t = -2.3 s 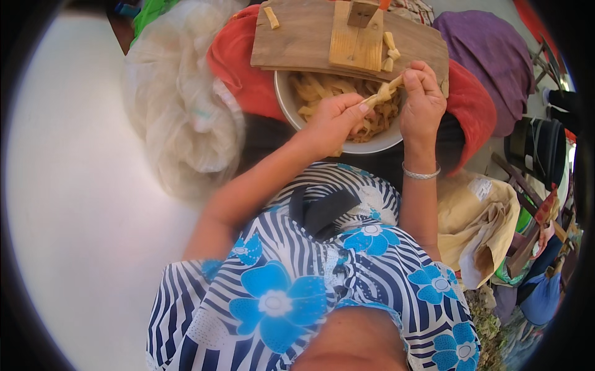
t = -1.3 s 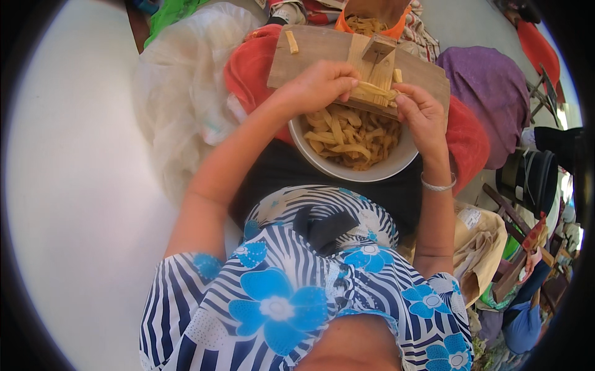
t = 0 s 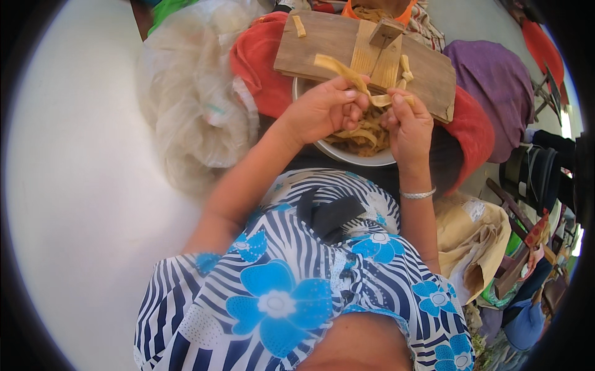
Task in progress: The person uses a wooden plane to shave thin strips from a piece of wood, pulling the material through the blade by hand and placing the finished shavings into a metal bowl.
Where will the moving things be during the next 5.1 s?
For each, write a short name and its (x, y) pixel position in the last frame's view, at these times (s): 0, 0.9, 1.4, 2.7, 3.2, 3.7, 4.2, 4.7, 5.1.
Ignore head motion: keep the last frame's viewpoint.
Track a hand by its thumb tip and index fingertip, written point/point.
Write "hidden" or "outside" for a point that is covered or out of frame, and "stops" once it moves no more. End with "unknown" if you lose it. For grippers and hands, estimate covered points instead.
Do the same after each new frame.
short tan strip: (361, 85) (387, 118) (382, 115) (383, 118) (372, 119) (382, 102) (378, 63) (351, 59) (359, 22)
left hand: (352, 84)/(368, 84) (377, 121)/(374, 117) (380, 117)/(376, 112) (377, 124)/(376, 119) (349, 119)/(346, 125) (375, 101)/(371, 98) (367, 59)/(367, 60) (347, 57)/(343, 53) (351, 22)/(349, 21)
right hand: (395, 98)/(387, 91) (398, 112)/(393, 110) (390, 111)/(384, 114) (398, 122)/(388, 120) (400, 119)/(398, 117) (394, 104)/(392, 104) (392, 67)/(389, 64) (398, 94)/(397, 93) (412, 97)/(409, 96)

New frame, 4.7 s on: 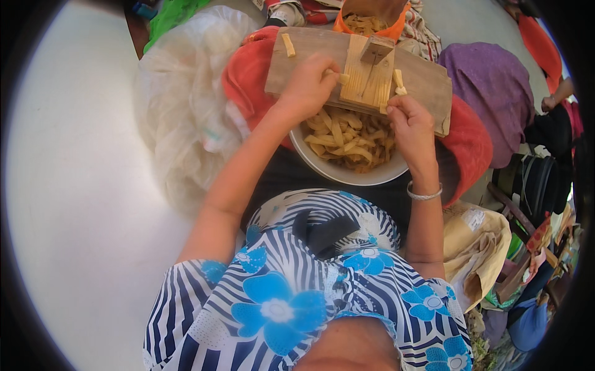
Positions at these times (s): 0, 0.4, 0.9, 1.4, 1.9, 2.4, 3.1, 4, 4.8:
short tan strip: (342, 78) (347, 40) hidden hidden hidden hidden hidden hidden hidden
small knotted tan strip: (400, 85) (400, 85) (393, 107) (431, 89) hidden hidden hidden hidden hidden
long tan strip: hidden hidden hidden hidden hidden (354, 167) (329, 137) (374, 143) (387, 156)
left hand: (337, 76)/(334, 72) (339, 42)/(338, 39) (357, 161)/(356, 154) (350, 140)/(359, 128) (335, 143)/(334, 139) (343, 187)/(324, 180) (284, 127)/(270, 146) (358, 135)/(353, 138) (391, 146)/(386, 141)
right hand: (390, 112)/(389, 111) (405, 115)/(402, 113) (404, 91)/(402, 87) (438, 87)/(438, 82) (411, 105)/(409, 93) (368, 150)/(367, 136) (414, 146)/(408, 143) (398, 153)/(402, 163) (394, 146)/(389, 154)

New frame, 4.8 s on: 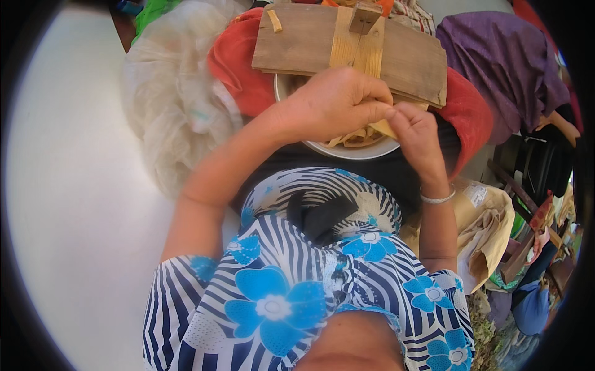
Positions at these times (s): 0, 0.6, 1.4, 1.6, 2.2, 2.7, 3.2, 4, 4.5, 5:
long tan strip: (383, 125) (395, 76) (384, 81) (380, 74) (368, 89) (369, 83) (357, 52) (355, 119) (379, 76) (380, 82)
left hand: (386, 114)/(380, 110) (392, 94)/(396, 92) (383, 88)/(381, 72) (377, 74)/(371, 76) (352, 88)/(348, 83) (361, 79)/(357, 83) (339, 46)/(340, 49) (353, 63)/(352, 78) (373, 96)/(378, 94) (377, 108)/(378, 109)
right hand: (389, 115)/(385, 124) (390, 74)/(388, 57) (377, 86)/(369, 79) (385, 81)/(380, 76) (384, 99)/(378, 96) (382, 82)/(377, 84) (379, 57)/(376, 58) (368, 121)/(361, 131) (383, 77)/(380, 64) (384, 83)/(384, 84)

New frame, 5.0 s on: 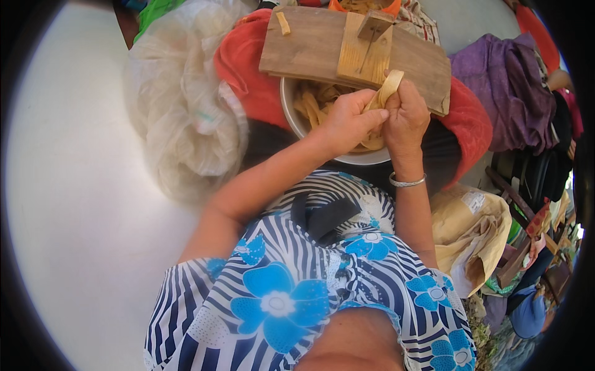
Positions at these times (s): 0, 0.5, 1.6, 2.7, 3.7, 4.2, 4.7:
long tan strip: (387, 89) (380, 110) (350, 109) (367, 116) (358, 70) (367, 124) (383, 84)
left hand: (383, 115)/(384, 116) (370, 114)/(379, 97) (348, 95)/(346, 99) (352, 115)/(346, 120) (351, 64)/(347, 70) (368, 83)/(365, 92) (376, 104)/(376, 108)
right hand: (391, 91)/(390, 91) (379, 103)/(365, 100) (391, 106)/(394, 81) (386, 111)/(378, 111) (390, 68)/(392, 67) (365, 118)/(355, 126) (386, 91)/(382, 74)

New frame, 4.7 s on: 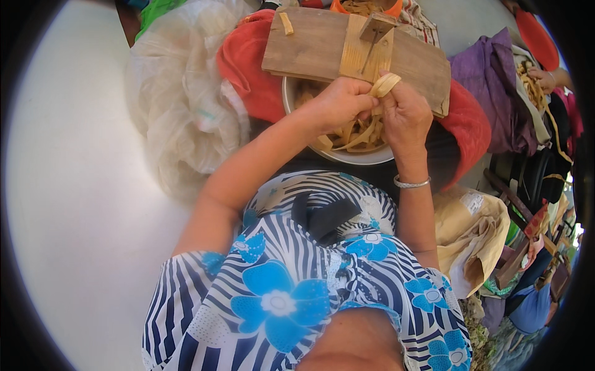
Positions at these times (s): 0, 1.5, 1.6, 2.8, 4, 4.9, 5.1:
long tan strip: (384, 85) (373, 114) (371, 115) (373, 102) (385, 104) (378, 112) (374, 108)
left hand: (377, 105)/(377, 109) (359, 113)/(355, 114) (358, 109)/(354, 115) (374, 92)/(367, 99) (369, 109)/(375, 101) (362, 123)/(358, 127) (358, 117)/(348, 117)
right hand: (387, 92)/(383, 76) (387, 120)/(388, 131) (394, 118)/(396, 130) (380, 90)/(384, 96) (383, 102)/(378, 102) (398, 99)/(392, 97) (402, 98)/(393, 97)

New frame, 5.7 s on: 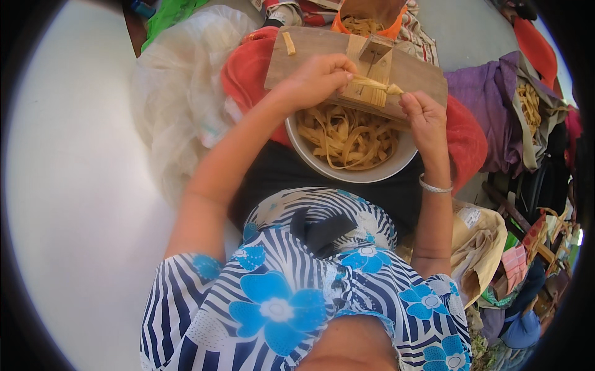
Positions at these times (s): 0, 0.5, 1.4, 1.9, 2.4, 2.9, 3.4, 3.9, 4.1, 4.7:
long tan strip: (370, 83) (347, 94) (432, 122) (382, 122) (389, 116) (372, 121) (376, 105) (361, 86) (343, 89) (375, 217)
left hand: (349, 78)/(353, 81) (342, 89)/(336, 90) (421, 140)/(432, 118) (365, 126)/(370, 119) (380, 123)/(375, 118) (355, 136)/(352, 135) (361, 100)/(359, 108) (349, 75)/(343, 75) (340, 87)/(335, 87) (388, 166)/(377, 160)
right hand: (404, 96)/(402, 106) (397, 105)/(403, 103) (423, 115)/(421, 95) (377, 121)/(372, 127) (385, 124)/(380, 120) (416, 105)/(411, 92) (396, 105)/(390, 104) (380, 87)/(379, 82) (391, 99)/(389, 95) (380, 198)/(379, 197)

